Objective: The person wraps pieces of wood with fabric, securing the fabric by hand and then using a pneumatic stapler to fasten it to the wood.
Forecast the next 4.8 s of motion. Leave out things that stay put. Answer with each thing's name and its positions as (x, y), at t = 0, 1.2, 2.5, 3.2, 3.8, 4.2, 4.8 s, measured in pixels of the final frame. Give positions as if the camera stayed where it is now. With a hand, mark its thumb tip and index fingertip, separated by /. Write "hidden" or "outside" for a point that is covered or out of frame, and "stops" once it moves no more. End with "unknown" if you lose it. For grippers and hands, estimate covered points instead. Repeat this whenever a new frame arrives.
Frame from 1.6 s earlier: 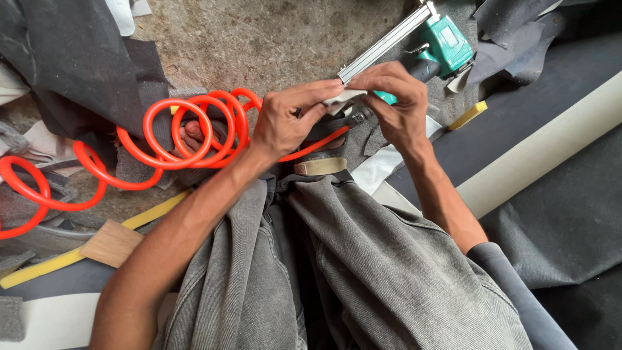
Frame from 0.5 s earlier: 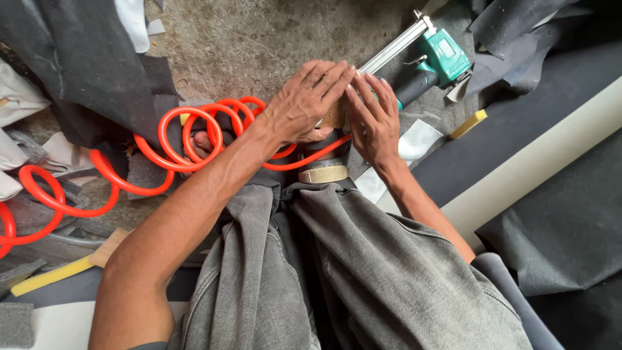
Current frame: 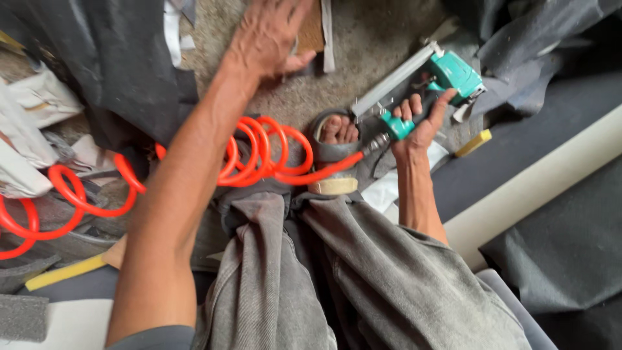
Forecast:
green pneumatic stapler: (437, 86) (327, 1) (340, 20) (316, 22) (308, 24) (306, 23) (425, 82)
wood square wrapped in white fabric: hidden (301, 13) hidden (287, 40) (285, 50) (287, 44) (300, 51)
right hand: (455, 92)/(426, 84) (331, 3)/(329, 18) (357, 27)/(344, 38) (319, 22)/(318, 38) (311, 24)/(310, 38) (303, 24)/(306, 43) (434, 91)/(408, 100)

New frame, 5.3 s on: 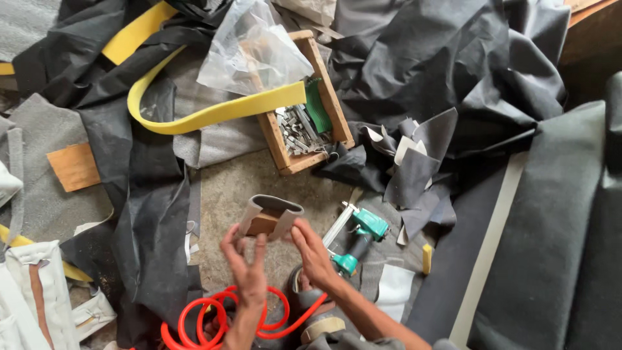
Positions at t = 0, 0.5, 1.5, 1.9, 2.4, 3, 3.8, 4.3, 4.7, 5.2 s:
green pneumatic stapler: (360, 233) (360, 233) (360, 233) (360, 233) (360, 233) (360, 233) (360, 233) (349, 235) (334, 206) (270, 200)
wood square wrapped in white fabric: (269, 219) (287, 217) (320, 248) (323, 251) (320, 254) (315, 252) (321, 248) (261, 231) (274, 206) (268, 204)
left hand: (263, 239)/(237, 226) (262, 238)/(274, 228) (309, 251)/(311, 242) (314, 262)/(322, 251) (310, 261)/(313, 250) (303, 259)/(311, 234) (316, 273)/(322, 226) (265, 248)/(263, 201) (282, 226)/(269, 189) (281, 227)/(266, 192)
right hand: (296, 230)/(284, 220) (310, 224)/(299, 210) (332, 241)/(327, 237) (329, 246)/(328, 244) (328, 251)/(325, 245) (321, 242)/(314, 240) (330, 260)/(323, 236) (366, 243)/(344, 244) (355, 209)/(337, 209) (284, 206)/(286, 212)

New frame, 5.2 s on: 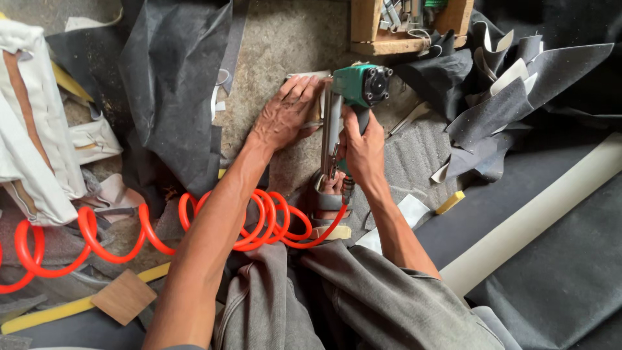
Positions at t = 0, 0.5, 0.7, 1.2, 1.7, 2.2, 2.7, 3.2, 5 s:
green pneumatic stapler: (354, 99) (352, 95) (353, 88) (351, 87) (333, 86) (345, 87) (361, 92) (407, 132) (399, 149)
wood square wrapped in white fabric: (311, 97) (310, 94) (311, 91) (311, 92) (306, 92) (307, 87) (310, 88) (276, 101) hidden
left hand: (315, 129)/(317, 81) (318, 126)/(316, 83) (320, 122)/(315, 83) (321, 121)/(314, 81) (318, 124)/(314, 92) (318, 122)/(313, 97) (314, 128)/(310, 83) (279, 121)/(252, 75) outside
right hand: (347, 109)/(340, 117) (346, 105)/(340, 114) (346, 101)/(343, 111) (345, 97)/(340, 109) (331, 99)/(326, 106) (342, 100)/(337, 110) (363, 105)/(355, 118) (413, 141)/(400, 137) (380, 131)/(391, 107)

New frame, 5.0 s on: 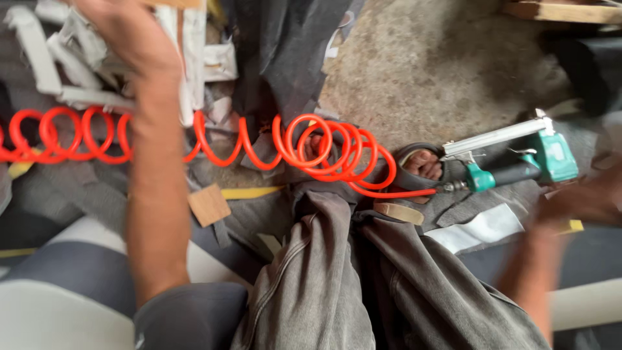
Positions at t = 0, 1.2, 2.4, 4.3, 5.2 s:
thick bare wood square: hidden (386, 120) (417, 110) (402, 101) (414, 104)
long white-wrapped wood strips: (190, 63) (190, 63) (126, 80) (74, 195) hidden
right hand: (493, 134)/(519, 110) (397, 134)/(399, 123) (424, 119)/(428, 114) (412, 111)/(415, 110) (426, 112)/(429, 111)

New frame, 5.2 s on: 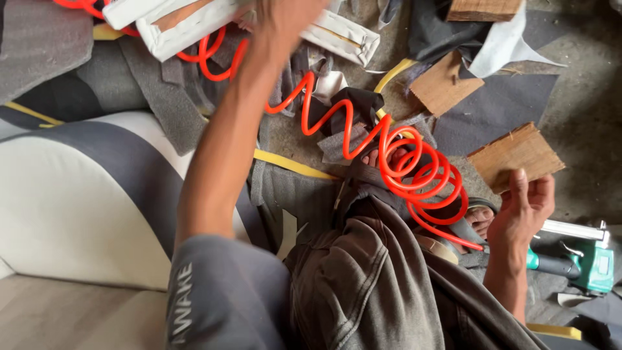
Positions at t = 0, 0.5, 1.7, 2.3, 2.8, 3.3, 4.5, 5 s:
thick bare wood square: (515, 158) (513, 163) (487, 132) (503, 152) (523, 167) (501, 144) (496, 149) (498, 154)
grey fabric piece with white face: (496, 112) (496, 112) (496, 112) (512, 132) (518, 142) (503, 134) (490, 142) (488, 149)
thin plywood square: (446, 84) (446, 84) (416, 43) stops
white fabric scrap: (501, 47) (501, 47) (501, 47) (501, 47) (479, 41) (459, 35) (438, 37) (438, 37)
right hand: (523, 170)/(521, 172) (514, 179)/(513, 180) (483, 147)/(511, 147) (502, 173)/(530, 173) (488, 179)/(547, 154) (469, 156)/(530, 136) (474, 171)/(525, 145) (474, 183)/(525, 167)

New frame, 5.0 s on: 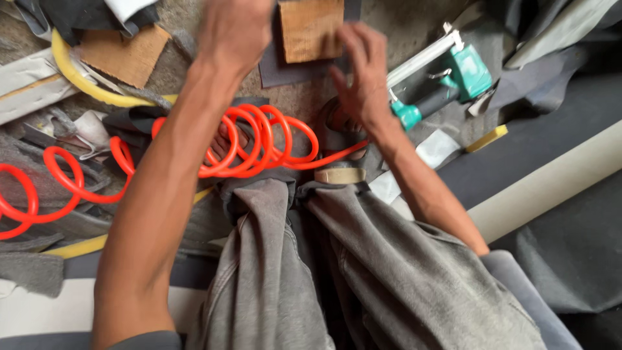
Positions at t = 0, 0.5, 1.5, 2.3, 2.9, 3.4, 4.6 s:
green pneumatic stapler: (453, 78) (453, 78) (457, 70) (339, 13) (317, 17) (301, 26) (431, 36)
thick bare wood square: (312, 29) (312, 22) (307, 24) (299, 29) (282, 29) (279, 39) (295, 25)
grey fabric piece with white face: (287, 52) (297, 56) (292, 0) outside (259, 2) (255, 7) outside
right hand: (332, 70)/(339, 20) (327, 45)/(331, 2) (475, 90)/(435, 62) (332, 41)/(330, 45) (313, 44)/(313, 51) (296, 51)/(299, 51) (445, 51)/(411, 49)

